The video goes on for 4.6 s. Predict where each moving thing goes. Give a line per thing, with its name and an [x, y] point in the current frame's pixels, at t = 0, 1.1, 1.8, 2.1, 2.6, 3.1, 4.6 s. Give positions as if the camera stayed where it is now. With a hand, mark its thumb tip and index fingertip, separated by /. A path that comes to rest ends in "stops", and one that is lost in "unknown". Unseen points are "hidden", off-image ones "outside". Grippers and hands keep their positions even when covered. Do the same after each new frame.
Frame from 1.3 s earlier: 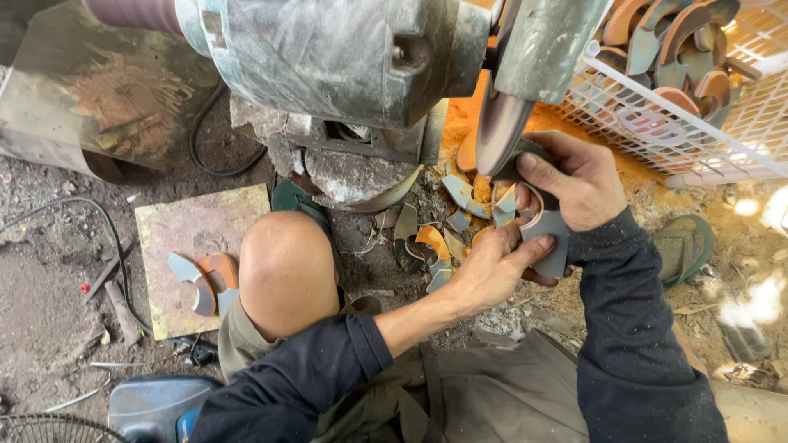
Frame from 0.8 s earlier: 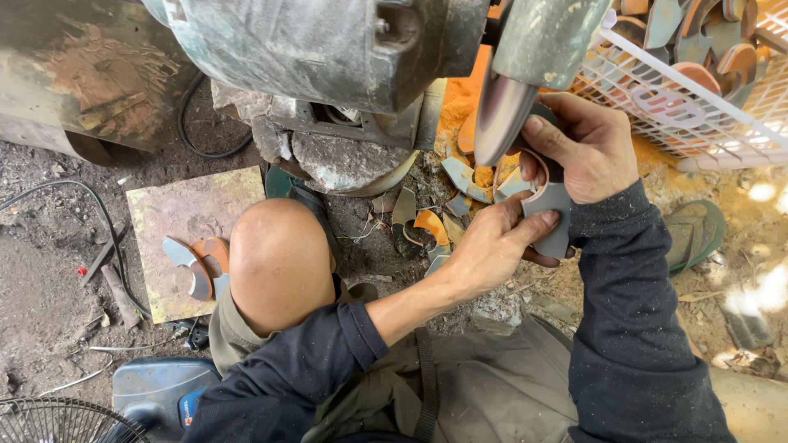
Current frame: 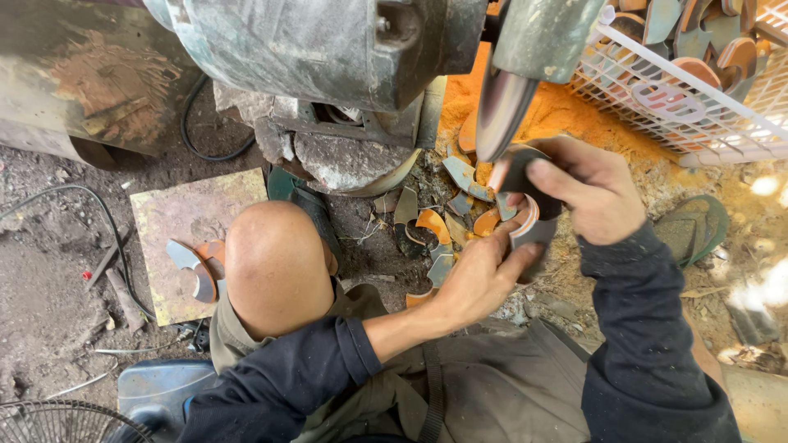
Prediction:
curved knife with orange wooden handle: [538, 203] [517, 182] [526, 189] [530, 189] [524, 187] [515, 185] [511, 168]
left hand: [532, 249]/[529, 213] [556, 209]/[539, 185] [560, 227]/[557, 214] [558, 236]/[554, 220] [555, 238]/[545, 245] [533, 237]/[523, 250] [524, 205]/[525, 208]
right hand: [539, 169]/[518, 156] [527, 171]/[521, 132] [537, 159]/[525, 132] [537, 154]/[527, 127] [537, 151]/[531, 123] [535, 147]/[537, 115] [541, 116]/[550, 96]

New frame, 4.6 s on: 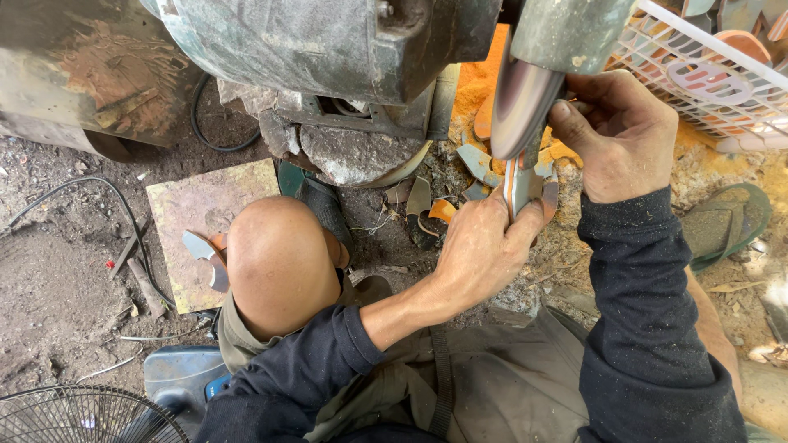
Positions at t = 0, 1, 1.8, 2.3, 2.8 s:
curved knife with orange wooden handle: [522, 166] [533, 185] [558, 136] [548, 125] [554, 112]
left hand: [536, 207]/[537, 209] [471, 203]/[474, 168] [533, 174]/[540, 178] [532, 161]/[533, 160] [534, 156]/[540, 159]
right hand: [556, 108]/[567, 85] [569, 197]/[548, 152] [613, 117]/[584, 127] [602, 106]/[573, 119] [602, 93]/[574, 101]

